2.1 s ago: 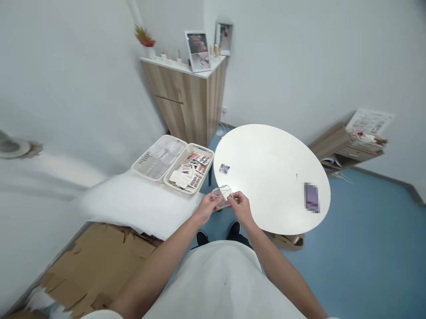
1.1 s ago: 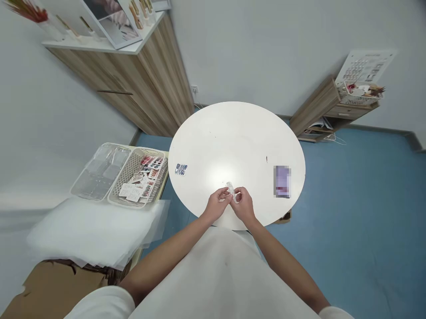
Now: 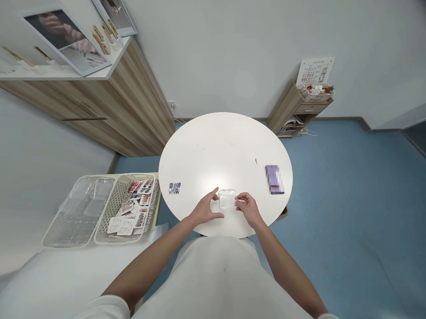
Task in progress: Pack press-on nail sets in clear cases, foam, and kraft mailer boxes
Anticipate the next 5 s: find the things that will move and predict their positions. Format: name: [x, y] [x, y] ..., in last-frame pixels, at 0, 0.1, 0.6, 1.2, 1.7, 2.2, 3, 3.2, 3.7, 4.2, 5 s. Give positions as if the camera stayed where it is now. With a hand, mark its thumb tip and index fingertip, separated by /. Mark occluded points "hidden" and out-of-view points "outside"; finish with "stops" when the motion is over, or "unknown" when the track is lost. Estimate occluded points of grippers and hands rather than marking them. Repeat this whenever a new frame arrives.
left hand: [224, 215]/[220, 188] [224, 215]/[221, 189] [223, 216]/[224, 192] [226, 217]/[224, 194] [226, 218]/[223, 194] [221, 216]/[220, 208] [222, 215]/[218, 207] [222, 213]/[219, 205] [222, 215]/[218, 206] [225, 206]/[221, 198] [219, 210]/[216, 202]
right hand: [236, 201]/[238, 199] [236, 202]/[238, 200] [234, 218]/[233, 199] [235, 216]/[234, 200] [233, 214]/[234, 198] [234, 195]/[230, 194] [232, 216]/[234, 204] [230, 215]/[233, 203] [231, 215]/[234, 205] [234, 207]/[234, 198] [236, 209]/[237, 197]

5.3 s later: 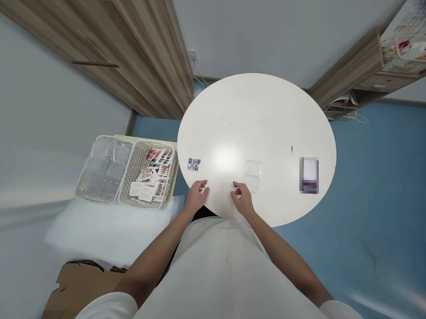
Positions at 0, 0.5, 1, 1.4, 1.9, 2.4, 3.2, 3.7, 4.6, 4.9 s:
clear hinged plastic case: [252, 181] [252, 181] [252, 181] [252, 181] [252, 181] [252, 181] [250, 183] [244, 201] [241, 220] [243, 226]
card of dark blue press-on nails: [194, 164] [195, 165] [195, 166] [215, 179] [249, 187] [250, 184] [250, 185] [243, 206] [240, 224] [241, 228]
left hand: [208, 188]/[208, 181] [192, 173]/[189, 157] [192, 174]/[192, 160] [211, 186]/[212, 171] [244, 195]/[244, 179] [244, 191]/[247, 176] [246, 185]/[240, 180] [236, 201]/[234, 195] [231, 220]/[233, 208] [232, 220]/[233, 208]
right hand: [234, 193]/[233, 183] [200, 173]/[202, 159] [201, 174]/[202, 161] [221, 187]/[222, 172] [253, 196]/[254, 181] [254, 192]/[254, 178] [254, 195]/[256, 178] [248, 215]/[253, 196] [254, 220]/[256, 206] [266, 227]/[258, 215]

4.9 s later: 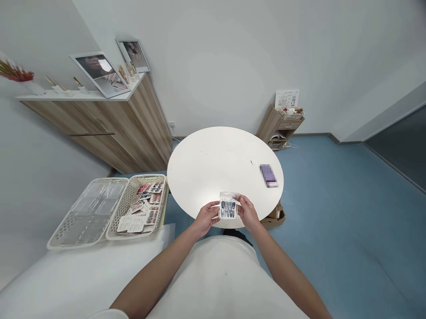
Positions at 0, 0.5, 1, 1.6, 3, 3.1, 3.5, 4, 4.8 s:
clear hinged plastic case: [228, 208] [230, 204] [247, 195] [254, 190] [204, 192] [195, 192] [180, 186] stops
card of dark blue press-on nails: [228, 210] [230, 204] [247, 196] [254, 190] [204, 192] [195, 192] [180, 186] stops
left hand: [220, 208]/[220, 203] [222, 205]/[221, 200] [239, 197]/[238, 196] [253, 194]/[249, 195] [203, 200]/[198, 195] [194, 199]/[189, 195] [180, 193]/[175, 190] [180, 192]/[175, 188] [198, 222]/[193, 217]
right hand: [242, 198]/[236, 196] [241, 201]/[238, 196] [255, 197]/[253, 192] [261, 192]/[259, 188] [211, 198]/[211, 190] [202, 198]/[202, 189] [185, 192]/[187, 185] [185, 193]/[189, 184] [200, 225]/[198, 214]

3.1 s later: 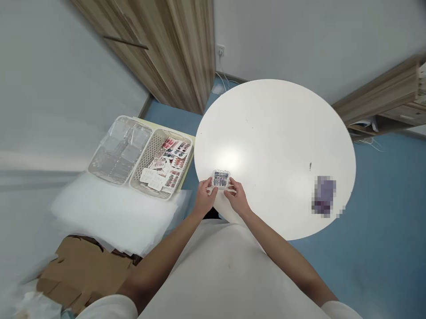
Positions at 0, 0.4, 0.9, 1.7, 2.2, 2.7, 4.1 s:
clear hinged plastic case: [221, 179] [206, 161] stops
card of dark blue press-on nails: [221, 179] [206, 161] stops
white foam wrapping sheet: [118, 211] [118, 211] [118, 211] [118, 211] [118, 211] [118, 211] [104, 218]
left hand: [217, 188]/[212, 177] [203, 169]/[199, 160] [204, 168]/[200, 158] [213, 214]/[209, 202] [163, 251]/[159, 236] [138, 252]/[139, 235] [120, 219]/[129, 222]
right hand: [226, 191]/[230, 177] [209, 171]/[214, 161] [209, 171]/[217, 160] [214, 221]/[216, 203] [172, 246]/[170, 234] [157, 244]/[158, 230] [123, 221]/[119, 214]

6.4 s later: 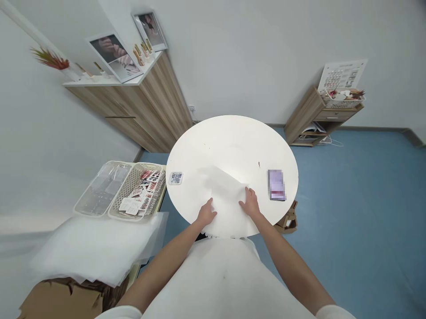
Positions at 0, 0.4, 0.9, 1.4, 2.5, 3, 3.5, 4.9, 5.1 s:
clear hinged plastic case: [176, 178] [176, 178] [176, 178] [176, 178] [180, 178] [210, 188] [230, 201] [224, 205] [224, 205]
card of dark blue press-on nails: [176, 178] [176, 178] [176, 178] [176, 178] [180, 178] [210, 188] [230, 201] [224, 205] [224, 205]
white foam wrapping sheet: [228, 200] [226, 191] [228, 184] [226, 185] [226, 185] [226, 185] [226, 185] [223, 188] [225, 184]
left hand: [215, 213]/[211, 199] [215, 211]/[211, 198] [215, 216]/[217, 205] [214, 214]/[216, 202] [173, 187]/[175, 179] [204, 197]/[206, 187] [225, 209]/[227, 201] [205, 217]/[210, 214] [207, 208]/[210, 203]
right hand: [243, 201]/[245, 188] [238, 194]/[242, 178] [238, 212]/[237, 198] [235, 210]/[237, 197] [182, 193]/[182, 181] [217, 207]/[216, 189] [238, 222]/[236, 204] [229, 231]/[231, 217] [239, 219]/[237, 220]

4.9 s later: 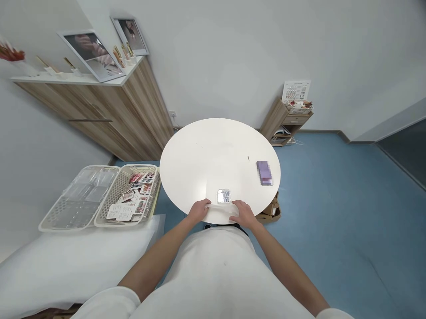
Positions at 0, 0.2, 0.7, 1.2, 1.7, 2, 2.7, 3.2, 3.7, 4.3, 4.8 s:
clear hinged plastic case: [224, 196] [224, 196] [224, 196] [224, 196] [220, 208] [221, 201] [221, 196] [221, 194] [220, 202] [221, 196] [220, 196]
card of dark blue press-on nails: [224, 196] [224, 196] [224, 196] [224, 196] [220, 208] hidden hidden hidden hidden [221, 195] hidden
white foam wrapping sheet: [222, 181] [222, 177] [222, 173] [223, 171] [217, 179] [219, 178] [220, 173] [220, 171] [219, 177] stops
left hand: [208, 209]/[213, 206] [209, 201]/[210, 196] [209, 197]/[209, 188] [223, 206]/[226, 194] [218, 217]/[221, 207] [218, 205]/[219, 201] [209, 195]/[207, 198] [218, 203]/[221, 193] [218, 210]/[219, 201] [211, 195]/[207, 200] [207, 196]/[204, 198]
right hand: [232, 217]/[232, 205] [239, 205]/[237, 207] [237, 201]/[234, 193] [231, 206]/[226, 201] [226, 217]/[223, 209] [225, 207]/[224, 203] [232, 194]/[230, 193] [224, 206]/[223, 196] [224, 210]/[224, 201] [232, 192]/[230, 196] [235, 195]/[236, 190]

